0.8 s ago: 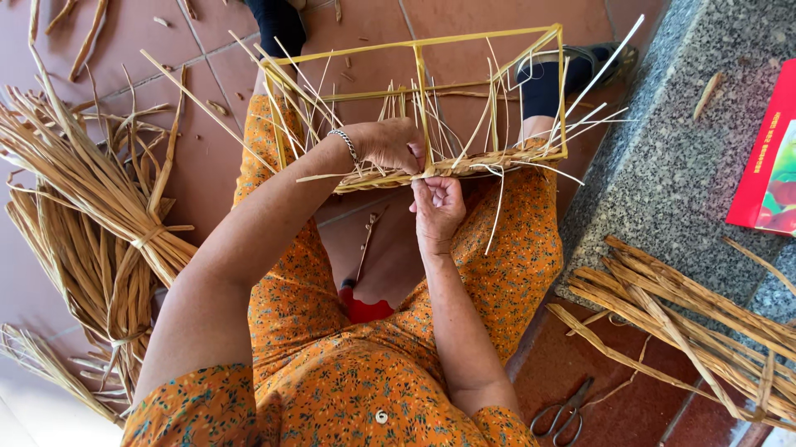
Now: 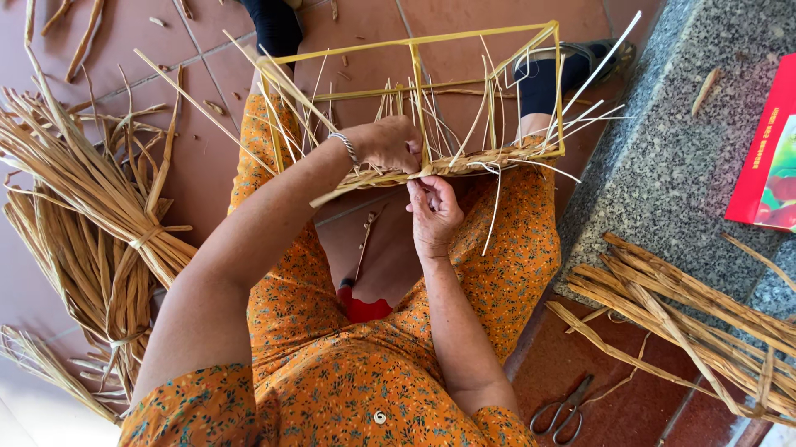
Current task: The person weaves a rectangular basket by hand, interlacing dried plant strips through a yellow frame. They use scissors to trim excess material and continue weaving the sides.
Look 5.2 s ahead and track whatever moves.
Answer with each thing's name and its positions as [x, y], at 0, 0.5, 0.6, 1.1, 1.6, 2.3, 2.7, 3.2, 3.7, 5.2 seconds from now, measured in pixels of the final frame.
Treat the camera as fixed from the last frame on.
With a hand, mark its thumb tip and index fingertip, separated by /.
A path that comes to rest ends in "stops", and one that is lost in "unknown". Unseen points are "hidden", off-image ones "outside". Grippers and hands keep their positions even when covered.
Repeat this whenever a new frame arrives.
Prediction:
dried plant weaving strip: [373, 180] [378, 177] [373, 176] [392, 176] [374, 185] [368, 181] [371, 183] [409, 196] [391, 216] [391, 208]
left hand: [412, 171]/[412, 165] [413, 167]/[418, 170] [415, 171]/[420, 171] [410, 170]/[408, 161] [414, 178]/[414, 174] [413, 184]/[411, 180] [412, 183]/[412, 174] [435, 145]/[430, 150] [357, 209]/[361, 201] [396, 200]/[395, 191]
right hand: [413, 185]/[422, 178] [417, 182]/[424, 176] [417, 182]/[424, 176] [418, 180]/[424, 176] [419, 181]/[424, 178] [414, 187]/[423, 182] [415, 183]/[421, 184] [410, 243]/[408, 231] [377, 304]/[371, 291] [416, 190]/[415, 191]

